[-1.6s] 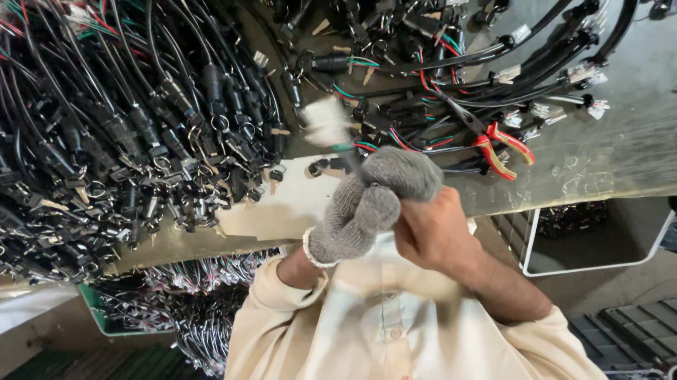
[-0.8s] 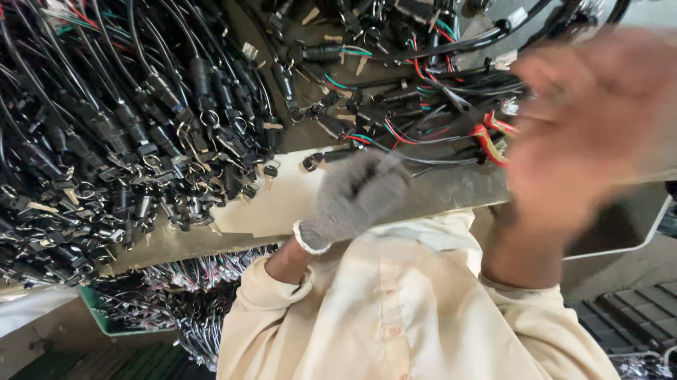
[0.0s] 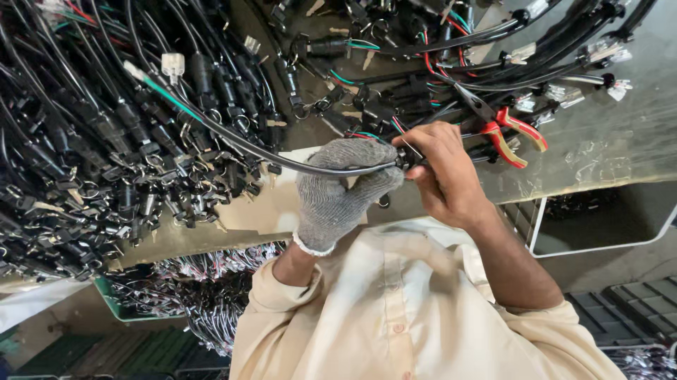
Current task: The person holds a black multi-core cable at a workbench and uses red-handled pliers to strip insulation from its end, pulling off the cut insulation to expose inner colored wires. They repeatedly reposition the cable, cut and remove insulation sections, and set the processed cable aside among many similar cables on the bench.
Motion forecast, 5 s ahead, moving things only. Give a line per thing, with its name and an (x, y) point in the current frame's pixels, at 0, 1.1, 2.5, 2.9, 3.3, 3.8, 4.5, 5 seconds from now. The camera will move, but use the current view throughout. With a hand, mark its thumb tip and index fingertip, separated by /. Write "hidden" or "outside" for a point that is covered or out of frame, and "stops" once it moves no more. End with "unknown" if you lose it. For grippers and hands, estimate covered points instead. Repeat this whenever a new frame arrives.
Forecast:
red-handled pliers: (495, 123) (495, 123) (495, 268) (498, 272) (491, 267) (498, 282) (482, 245) (596, 226)
black cable with key switch: (277, 160) (369, 191) (490, 210) (491, 216) (476, 193) (491, 189) (498, 192) (277, 204)
left hand: (394, 175)/(380, 154) (448, 240)/(460, 217) (448, 270)/(448, 232) (440, 277)/(436, 232) (440, 253)/(428, 217) (432, 244)/(438, 218) (448, 245)/(445, 208) (338, 208)/(303, 184)
right hand: (407, 169)/(405, 138) (450, 240)/(417, 224) (453, 233)/(458, 218) (432, 229)/(461, 222) (452, 235)/(465, 224) (444, 252)/(460, 234) (444, 235)/(456, 214) (466, 169)/(479, 142)

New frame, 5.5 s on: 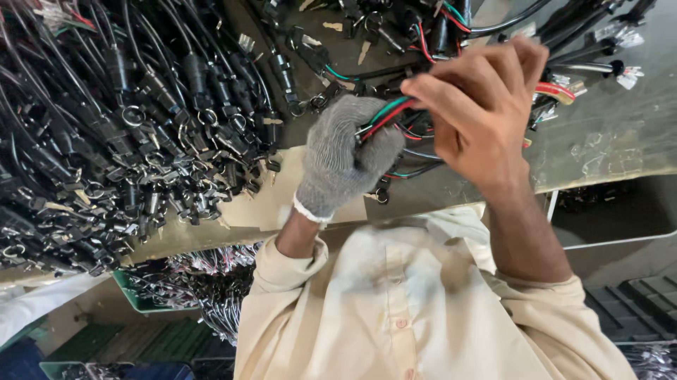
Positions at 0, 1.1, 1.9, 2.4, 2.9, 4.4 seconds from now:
black cable with key switch: (444, 84) (380, 229) (533, 268) (325, 135) (284, 174) (308, 163)
left hand: (393, 138)/(373, 104) (344, 163)/(366, 136) (481, 283)/(483, 271) (388, 169)/(389, 146) (413, 195)/(396, 171) (398, 218)/(410, 186)
right hand: (432, 104)/(418, 93) (390, 248)/(389, 230) outside/(664, 306) (389, 187)/(392, 157) (418, 187)/(412, 152) (399, 205)/(381, 191)

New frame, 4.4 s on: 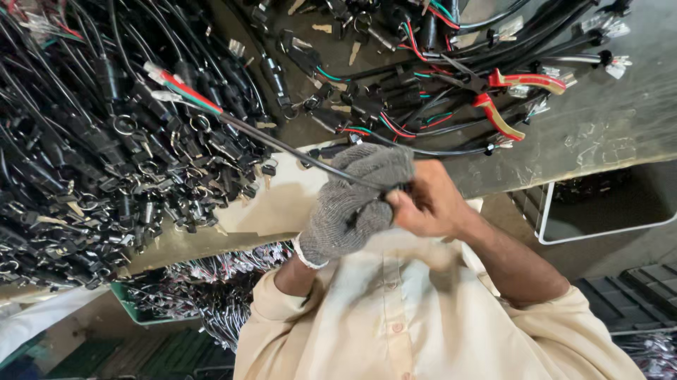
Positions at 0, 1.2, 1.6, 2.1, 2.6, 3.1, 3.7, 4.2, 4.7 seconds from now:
red-handled pliers: (489, 90) (507, 80) (421, 165) (410, 160) (411, 167) (421, 187) (450, 146) (561, 100) (550, 132)
black cable with key switch: (296, 154) (361, 77) (425, 110) (408, 109) (412, 93) (446, 149) (271, 127) hidden hidden
bunch of black cables with key switches: (446, 76) (446, 76) (446, 76) (446, 76) (446, 76) (446, 76) (446, 76) (446, 76) (421, 128)
left hand: (391, 205)/(400, 172) (358, 170)/(365, 152) (375, 192)/(384, 150) (374, 196)/(361, 137) (362, 182)/(358, 140) (393, 220)/(389, 160) (302, 167)/(266, 119) (374, 176)/(380, 126) (372, 179)/(353, 130)
right hand: (391, 193)/(373, 180) (484, 100)/(524, 76) (400, 169)/(411, 152) (407, 173)/(404, 140) (400, 170)/(416, 157) (372, 174)/(398, 157) (448, 147)/(457, 134) (483, 124)/(551, 86) (408, 162)/(409, 133)

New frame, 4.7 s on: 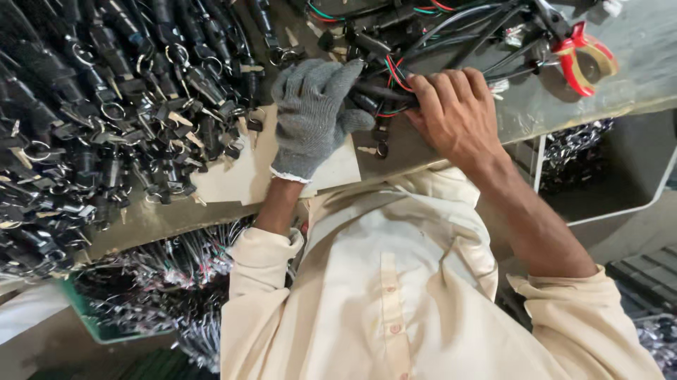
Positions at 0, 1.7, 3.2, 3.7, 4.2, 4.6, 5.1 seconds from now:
black cable with key switch: hidden hidden (479, 137) (398, 194) (503, 228) (401, 201) (313, 151)
bunch of black cables with key switches: (434, 53) (412, 51) (456, 20) stops
left hand: (377, 122)/(357, 62) (375, 113)/(359, 66) (407, 190)/(415, 174) (324, 206)/(362, 181) (458, 248)/(466, 241) (437, 201)/(421, 182) (400, 162)/(393, 139)

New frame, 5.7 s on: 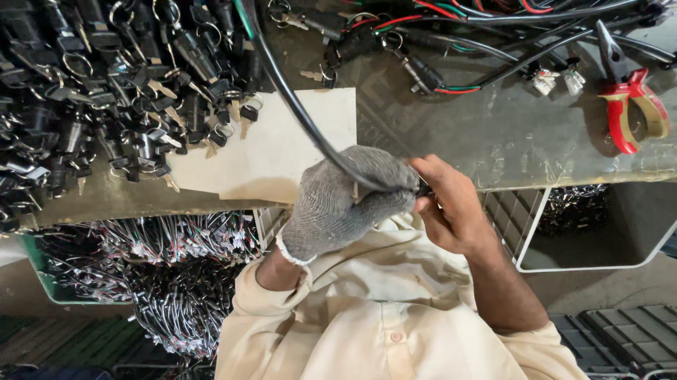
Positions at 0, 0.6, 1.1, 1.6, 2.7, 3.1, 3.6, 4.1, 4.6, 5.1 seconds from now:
red-handled pliers: (624, 88) (624, 88) (624, 88) (624, 88) (428, 175) (425, 169) (424, 179) (414, 177) (418, 182) (409, 123)
black cable with key switch: (312, 132) (369, 100) (319, 147) (400, 81) (474, 134) (457, 93) (465, 93) (462, 91) (481, 144) hidden
left hand: (406, 201)/(401, 178) (412, 184)/(397, 140) (402, 233)/(419, 202) (407, 181)/(412, 149) (385, 216)/(394, 166) (391, 209)/(384, 140) (379, 188)/(370, 141) (387, 196)/(375, 137) (373, 224)/(380, 163) (195, 79)/(121, 14)
right hand: (411, 195)/(407, 163) (422, 180)/(409, 173) (405, 226)/(376, 204) (430, 188)/(438, 156) (392, 170)/(424, 155) (410, 172)/(414, 144) (412, 183)/(423, 160) (398, 178)/(413, 159) (392, 190)/(405, 160) (448, 74)/(474, 40)

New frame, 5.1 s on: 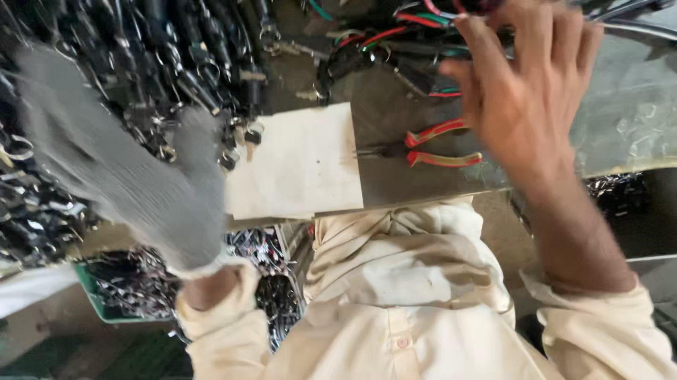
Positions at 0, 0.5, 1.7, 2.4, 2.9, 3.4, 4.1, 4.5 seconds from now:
black cable with key switch: (497, 11) (523, 57) (384, 164) (500, 233) (275, 135) (259, 152) (379, 74) (326, 107)
left hand: (202, 123)/(134, 77) (420, 195)/(420, 145) (404, 229)/(413, 191) (440, 245)/(443, 231) (375, 186)/(373, 170) (393, 190)/(372, 167) (392, 187)/(384, 148) (405, 202)/(412, 160)
right hand: (445, 85)/(467, 50) (450, 139)/(459, 122) (432, 238)/(422, 180) outside (402, 186)/(388, 157) (401, 194)/(408, 153) (418, 176)/(402, 162) (407, 189)/(385, 171)

